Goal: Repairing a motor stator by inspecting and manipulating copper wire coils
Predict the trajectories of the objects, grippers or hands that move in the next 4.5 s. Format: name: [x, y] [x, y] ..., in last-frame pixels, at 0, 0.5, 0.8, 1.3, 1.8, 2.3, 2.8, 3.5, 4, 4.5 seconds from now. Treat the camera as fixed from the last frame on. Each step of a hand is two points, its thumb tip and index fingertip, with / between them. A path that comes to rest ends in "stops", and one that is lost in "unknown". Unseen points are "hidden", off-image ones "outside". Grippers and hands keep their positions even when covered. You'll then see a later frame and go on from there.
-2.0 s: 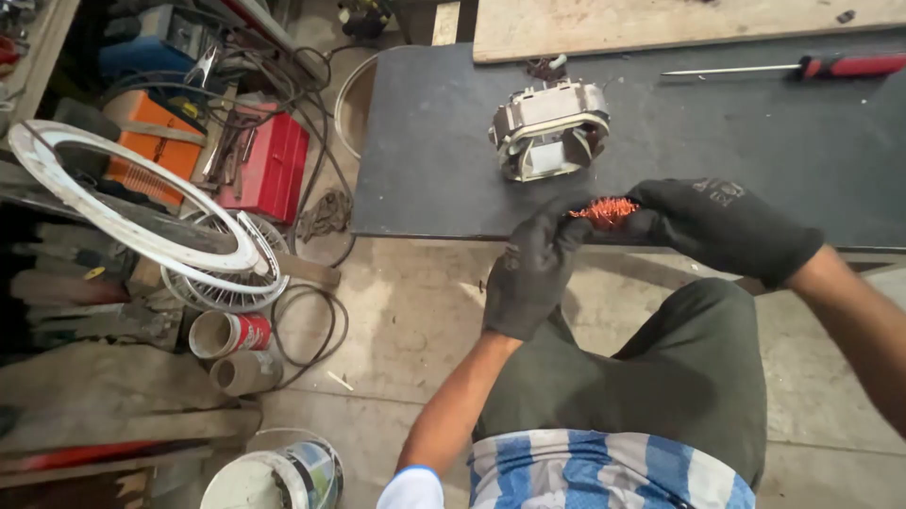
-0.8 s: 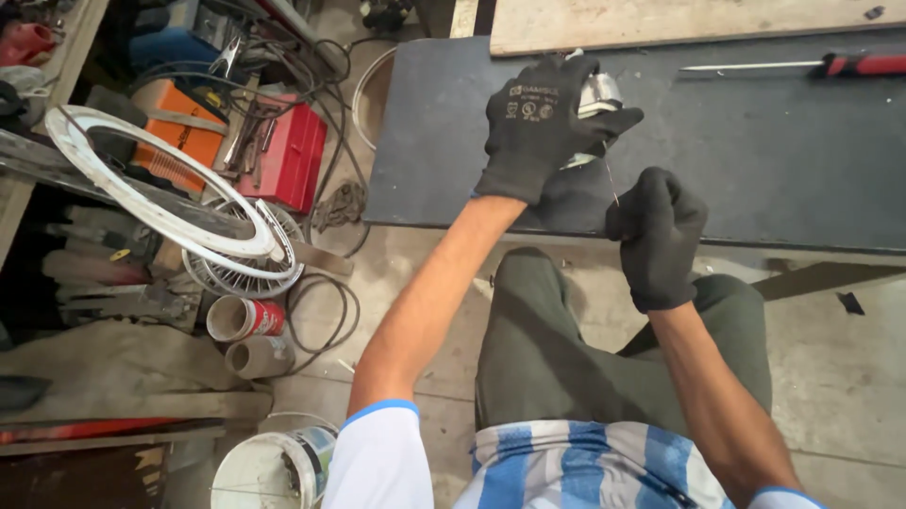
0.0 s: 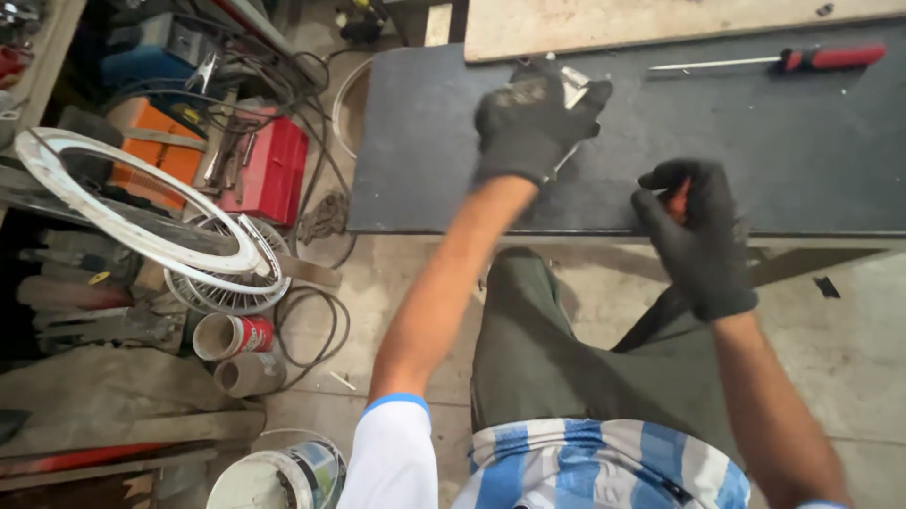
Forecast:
metal motor stator: [562, 110] [560, 129] stops
copper wire bundle: [678, 199] [608, 189] [652, 185] [597, 207] [596, 192] [633, 247] [601, 295] [560, 357] [558, 329] [551, 320]
left hand: [608, 86]/[548, 93] [562, 97]/[574, 63] [559, 99]/[567, 87] [557, 97]/[568, 90] [562, 93]/[557, 84] [558, 90]/[558, 119] [544, 92]/[557, 92] [542, 85]/[491, 48] [542, 85]/[548, 80] [567, 98]/[522, 57]
right hand: [642, 201]/[664, 179] [600, 210]/[596, 188] [636, 206]/[651, 143] [585, 220]/[583, 192] [590, 214]/[567, 168] [619, 272]/[591, 217] [536, 354]/[518, 317] [548, 370]/[551, 364] [547, 346]/[519, 299] [542, 335]/[539, 330]

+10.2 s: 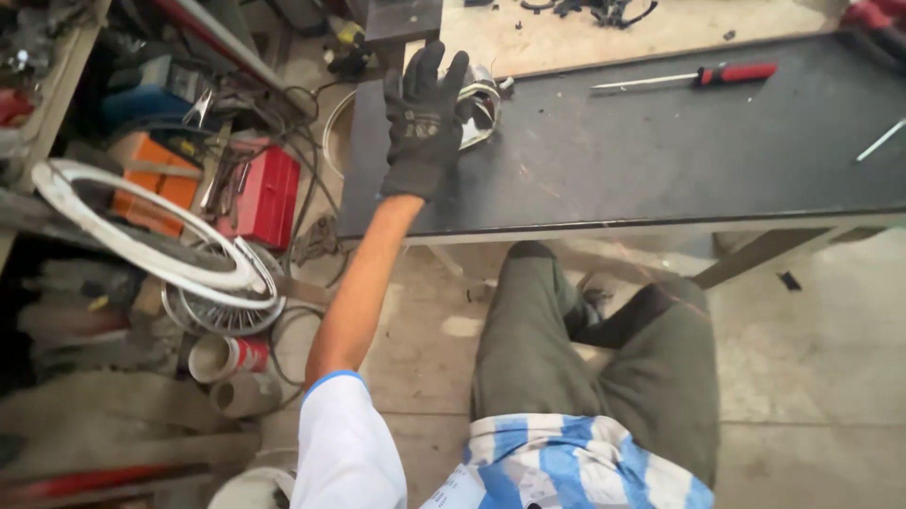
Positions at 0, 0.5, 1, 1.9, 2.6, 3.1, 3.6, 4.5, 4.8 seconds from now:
metal motor stator: [474, 109] [457, 125] stops
copper wire bundle: hidden [802, 445] [638, 402] [629, 413] [620, 407] [610, 391] [584, 383] [576, 379] [564, 377]
left hand: [474, 104]/[468, 57] outside/[798, 389] [642, 437]/[641, 380] [614, 434]/[628, 391] [614, 437]/[620, 412] [616, 426]/[619, 384] [591, 411]/[591, 379] [574, 410]/[583, 385] [567, 401]/[571, 375]

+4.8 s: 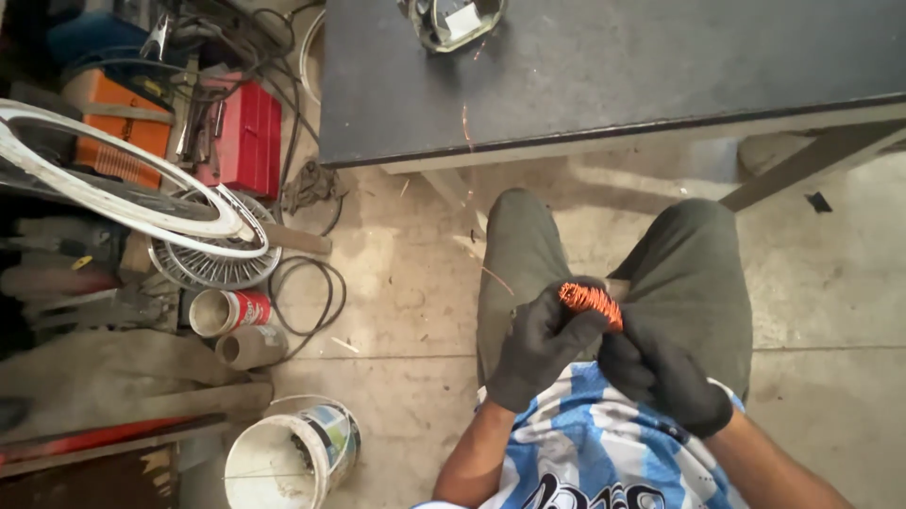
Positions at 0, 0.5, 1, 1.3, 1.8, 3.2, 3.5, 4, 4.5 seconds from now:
copper wire bundle: [590, 303] [604, 316] [599, 309] [589, 286] [579, 288] [542, 229] [579, 188] [570, 165] [593, 149]
left hand: [597, 325]/[601, 298] [618, 347]/[599, 289] [600, 333]/[608, 291] [596, 309]/[596, 278] [569, 283]/[591, 275] [540, 203]/[541, 215] [565, 220]/[560, 173] [563, 176]/[570, 145] [576, 157]/[566, 110]
right hand: [631, 326]/[636, 346] [626, 341]/[620, 344] [628, 328]/[626, 369] [603, 327]/[594, 302] [612, 314]/[619, 354] [551, 265]/[564, 197] [608, 200]/[584, 171] [598, 155]/[572, 181] [612, 183]/[603, 142]

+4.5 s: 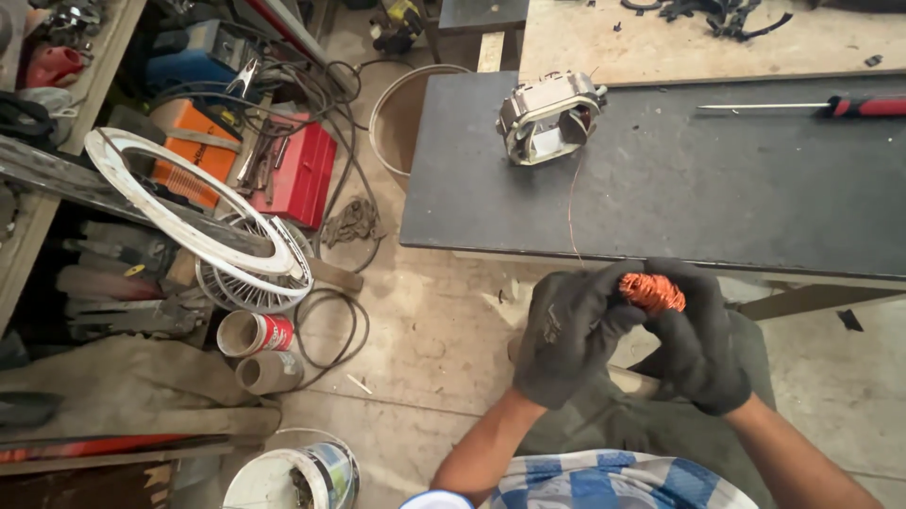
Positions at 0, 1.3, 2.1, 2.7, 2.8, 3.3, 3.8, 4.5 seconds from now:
copper wire bundle: [653, 291] [613, 231] [580, 224] [579, 218] [577, 213] [618, 211] hidden hidden
left hand: [642, 314]/[637, 266] [625, 228]/[613, 219] [582, 238]/[569, 204] [547, 224]/[547, 208] [549, 223]/[546, 207] [589, 233]/[595, 222] [600, 97]/[564, 77] [599, 88]/[567, 79]
right hand: [663, 315]/[657, 273] [609, 272]/[620, 231] [618, 213]/[603, 238] [591, 222]/[585, 196] [585, 218]/[578, 186] [642, 166]/[620, 188] [649, 186]/[650, 235] [627, 259]/[628, 301]

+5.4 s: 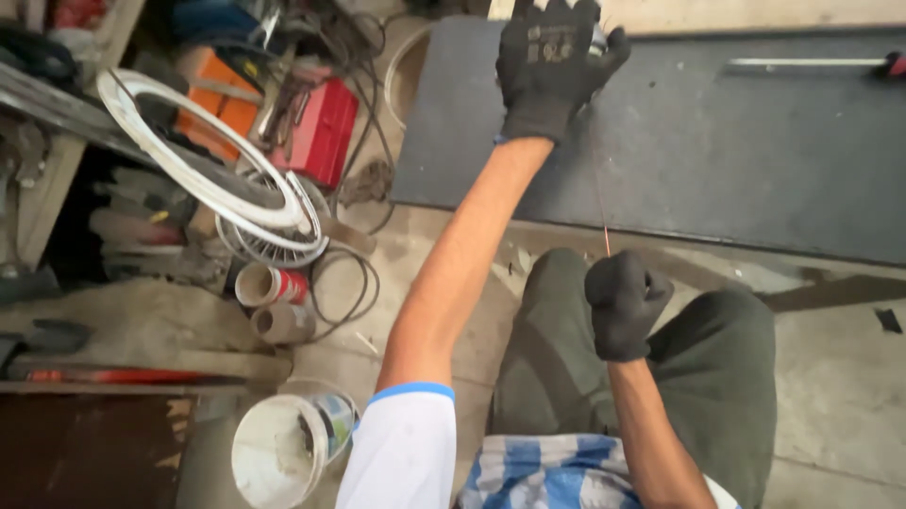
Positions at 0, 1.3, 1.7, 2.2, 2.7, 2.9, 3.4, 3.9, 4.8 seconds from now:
metal motor stator: [563, 49] [578, 87] [569, 95] [571, 78] [580, 83] [589, 103] [650, 163] [646, 162] [636, 170]
copper wire bundle: hidden [713, 185] [666, 157] [616, 127] [623, 121] [666, 141] [712, 223] [707, 273] [706, 292]
left hand: [617, 32]/[586, 24] [609, 84]/[570, 29] [528, 59]/[544, 55] [583, 109]/[561, 76] [570, 112]/[570, 74] [570, 118]/[567, 92] [622, 192]/[636, 150] [617, 188]/[630, 141] [628, 258]/[636, 272]
right hand: [624, 258]/[616, 295] [711, 202]/[709, 161] [661, 169]/[647, 142] [591, 134]/[600, 112] [602, 127]/[621, 115] [640, 145]/[650, 134] [670, 216]/[678, 213] [668, 255]/[672, 252] [664, 274]/[676, 260]

